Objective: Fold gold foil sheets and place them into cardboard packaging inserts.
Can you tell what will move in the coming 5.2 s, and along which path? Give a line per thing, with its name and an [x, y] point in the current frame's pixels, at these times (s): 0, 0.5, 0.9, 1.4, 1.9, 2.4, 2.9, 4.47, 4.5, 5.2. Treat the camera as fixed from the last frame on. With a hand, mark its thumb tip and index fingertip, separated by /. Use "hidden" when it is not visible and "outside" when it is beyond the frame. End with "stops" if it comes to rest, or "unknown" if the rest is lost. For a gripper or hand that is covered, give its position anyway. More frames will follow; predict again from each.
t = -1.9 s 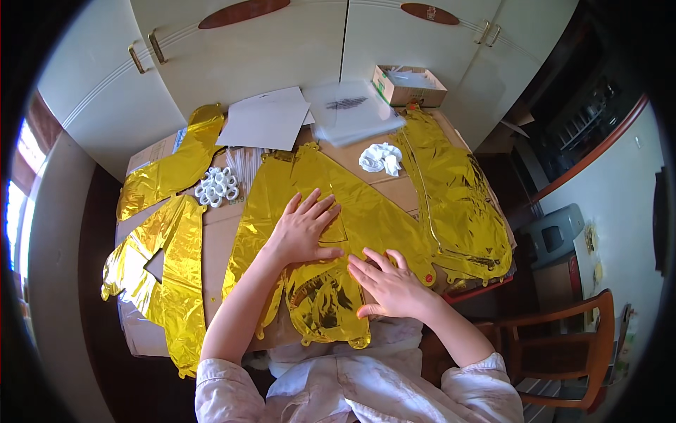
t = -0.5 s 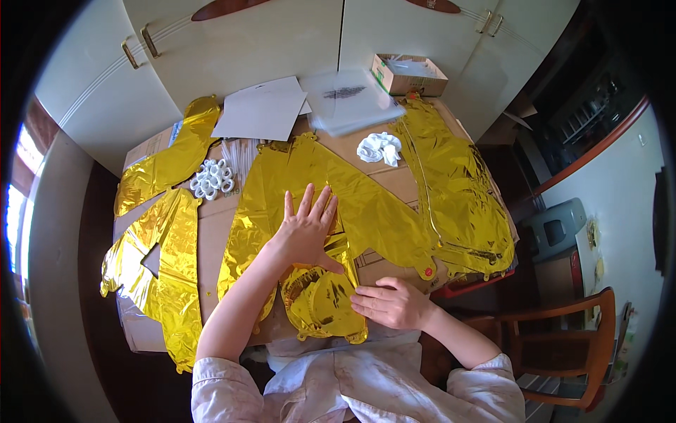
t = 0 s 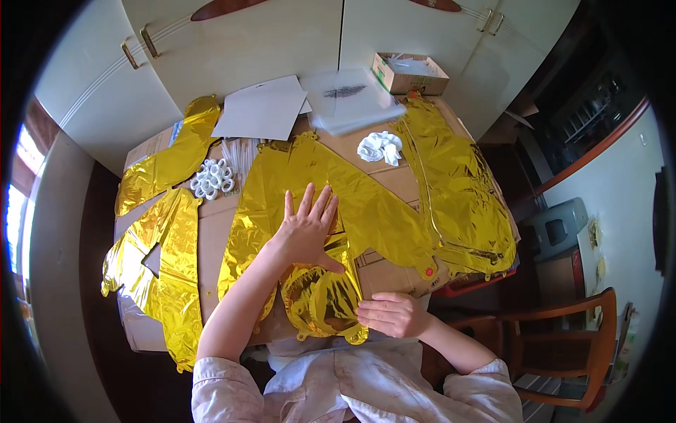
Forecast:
gold foil letter balloon: [320, 227] [319, 226] [319, 226] [315, 225] [316, 219] [303, 230] stops
right hand: [372, 322]/[361, 318] [359, 308]/[355, 295] [353, 304]/[349, 264] [362, 274]/[360, 232] [393, 234]/[407, 210] [363, 256]/[362, 239] [305, 272]/[304, 256] [362, 245]/[345, 235] [362, 245]/[345, 237] [363, 257]/[352, 234]

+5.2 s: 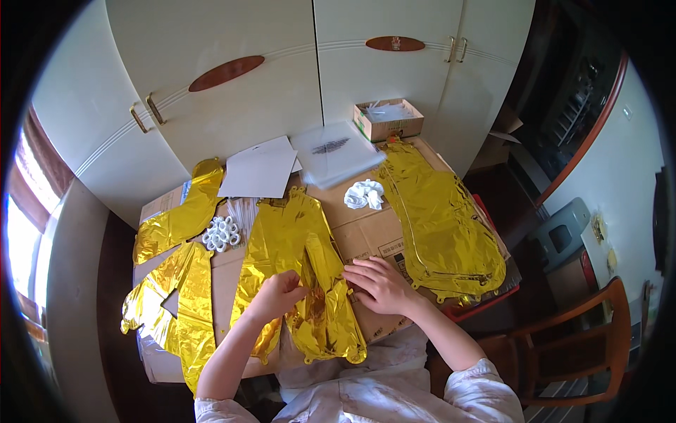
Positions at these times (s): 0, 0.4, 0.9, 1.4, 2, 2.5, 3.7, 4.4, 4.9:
left hand: [304, 290]/[299, 290] [320, 282]/[319, 284] [305, 266]/[294, 267] [319, 213]/[311, 214] [316, 216]/[308, 215] [314, 217]/[305, 216] [315, 218]/[307, 216] [351, 288]/[346, 270] [341, 267]/[331, 245]
right hand: [358, 293]/[345, 274] [360, 289]/[344, 264] [356, 288]/[342, 274] [352, 296]/[343, 283] [351, 297]/[342, 283] [352, 298]/[342, 285] [360, 284]/[345, 279] [362, 294]/[350, 289] [362, 293]/[346, 287]

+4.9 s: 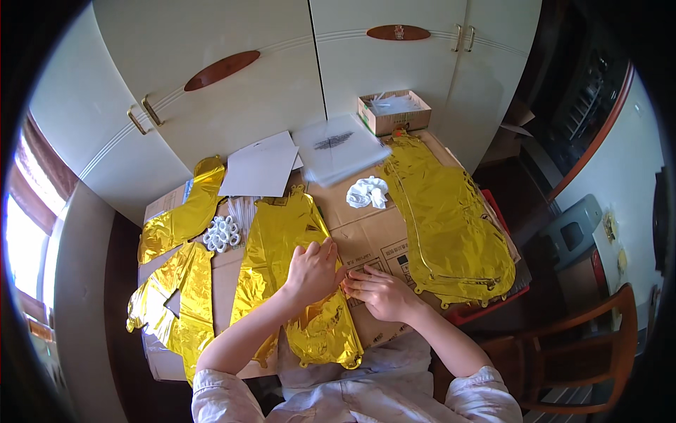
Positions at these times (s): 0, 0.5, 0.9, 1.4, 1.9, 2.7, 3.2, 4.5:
left hand: [342, 268]/[332, 246] [345, 254]/[328, 230] [343, 239]/[321, 215] [326, 225]/[315, 202] [331, 228]/[315, 197] [326, 220]/[315, 198] [317, 220]/[303, 190] [304, 311]/[286, 275]
right hand: [364, 296]/[347, 289] [364, 296]/[349, 289] [364, 296]/[349, 289] [363, 297]/[349, 290] [369, 294]/[355, 294] [364, 278]/[345, 276] [369, 297]/[351, 294] [344, 265]/[341, 238]

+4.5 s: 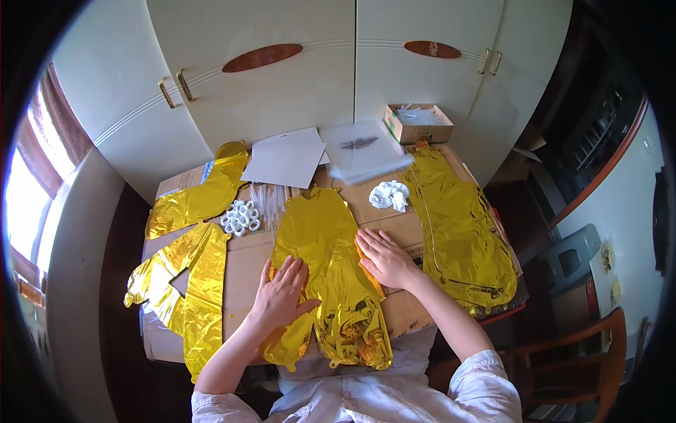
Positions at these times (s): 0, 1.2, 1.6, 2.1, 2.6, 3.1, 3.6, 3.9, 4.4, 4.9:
left hand: [316, 302]/[302, 265] [347, 246]/[346, 219] [352, 251]/[351, 225] [364, 266]/[364, 239] [355, 243]/[349, 216] [353, 236]/[342, 202] [357, 243]/[340, 200] [356, 243]/[340, 200] unknown
right hand: [360, 261]/[359, 235] [357, 304]/[358, 274] [360, 303]/[358, 276] [360, 303]/[358, 278] [359, 303]/[356, 278] [363, 311]/[358, 287] [384, 316]/[370, 299] [375, 265]/[358, 259] [393, 301]/[372, 291] [409, 300]/[388, 294]

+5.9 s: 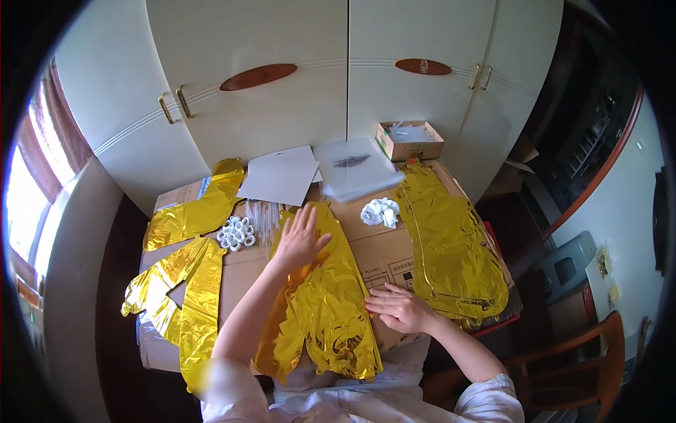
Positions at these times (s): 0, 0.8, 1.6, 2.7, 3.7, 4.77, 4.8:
gold foil letter balloon: [321, 288] [322, 290] [314, 292] [336, 291] [342, 289] stops
right hand: [382, 314]/[368, 304] [368, 300]/[364, 279] [334, 312]/[324, 293] [352, 295]/[346, 274] [345, 323]/[333, 306] [339, 325]/[335, 302] [342, 318]/[340, 292]

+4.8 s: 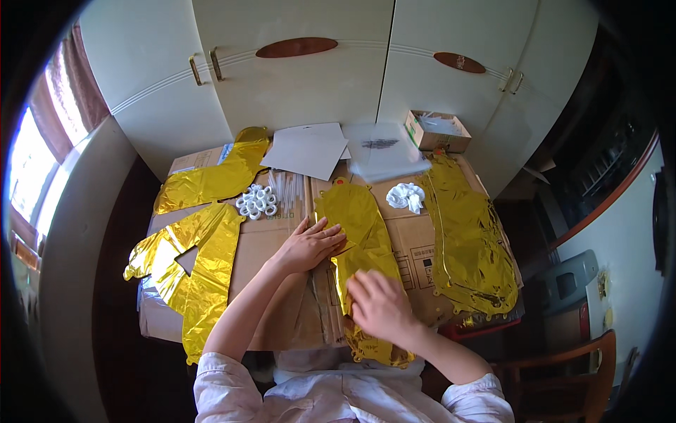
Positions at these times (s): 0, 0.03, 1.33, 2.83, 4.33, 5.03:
gold foil letter balloon: [361, 269] [360, 269] [350, 272] [375, 273] stops
left hand: [332, 249]/[341, 232] [331, 250]/[340, 232] [297, 309]/[307, 291] [370, 303]/[361, 272] unknown
right hand: [354, 305]/[353, 280] [358, 297]/[360, 271] [332, 300]/[326, 268] [376, 301]/[377, 275] [385, 283]/[381, 280] [361, 325]/[350, 312]

